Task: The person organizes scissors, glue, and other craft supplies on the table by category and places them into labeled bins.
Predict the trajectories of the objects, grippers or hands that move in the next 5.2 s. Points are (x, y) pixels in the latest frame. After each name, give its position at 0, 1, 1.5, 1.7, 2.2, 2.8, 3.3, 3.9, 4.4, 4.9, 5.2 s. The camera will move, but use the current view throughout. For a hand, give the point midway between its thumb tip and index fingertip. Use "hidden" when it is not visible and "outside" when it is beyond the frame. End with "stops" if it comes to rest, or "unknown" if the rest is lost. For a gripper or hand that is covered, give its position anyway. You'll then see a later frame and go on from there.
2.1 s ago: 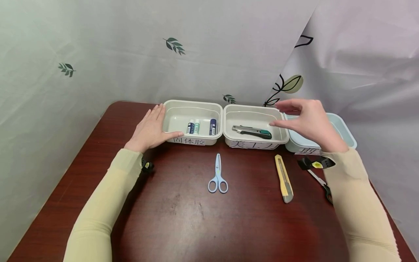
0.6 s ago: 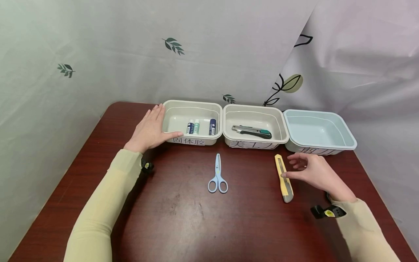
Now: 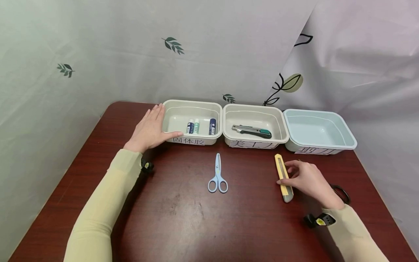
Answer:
yellow utility knife: (283, 178) (282, 177) (282, 174) (281, 173) (276, 167) (269, 158) (272, 136) (267, 107) (259, 110) (257, 115) (249, 123)
right hand: (280, 176) (279, 175) (279, 173) (279, 172) (274, 166) (267, 158) (271, 135) (265, 107) (257, 110) (256, 115) (256, 115)

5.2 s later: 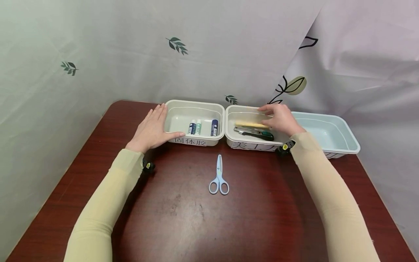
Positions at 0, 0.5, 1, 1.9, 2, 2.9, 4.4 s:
light blue scissors: (219, 176) (219, 176) (219, 176) (219, 176) (219, 176) (219, 176) (211, 172)
right hand: (258, 117) (259, 114) (257, 109) (247, 132) (245, 136) (218, 185) (207, 178)

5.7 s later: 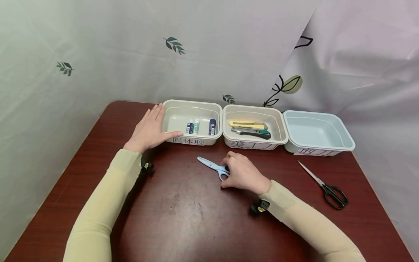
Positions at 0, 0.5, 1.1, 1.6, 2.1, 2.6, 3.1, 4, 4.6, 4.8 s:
light blue scissors: (217, 168) (221, 163) (235, 147) (249, 136) (268, 129) (289, 121) (310, 117) (314, 124) (308, 136) (308, 136)
right hand: (219, 178) (224, 172) (237, 156) (252, 146) (271, 139) (290, 133) (312, 126) (318, 131) (317, 129) (319, 126)

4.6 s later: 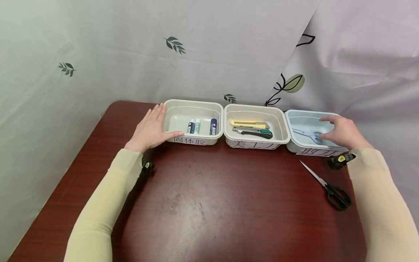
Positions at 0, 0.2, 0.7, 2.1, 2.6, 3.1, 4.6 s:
black-handled scissors: (327, 186) (327, 186) (327, 186) (327, 186) (327, 186) (327, 186) (335, 177)
right hand: (320, 128) (321, 125) (329, 126) (342, 160) (338, 177) (333, 192) (337, 187)

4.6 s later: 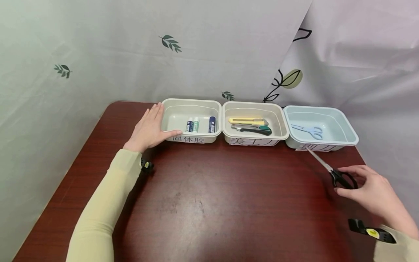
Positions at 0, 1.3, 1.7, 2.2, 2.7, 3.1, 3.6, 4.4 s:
black-handled scissors: (334, 172) (340, 123) (334, 118) (324, 125) (316, 130) (313, 134) stops
right hand: (337, 183) (345, 134) (340, 125) (331, 130) (322, 132) (321, 130) (323, 116) (307, 104)

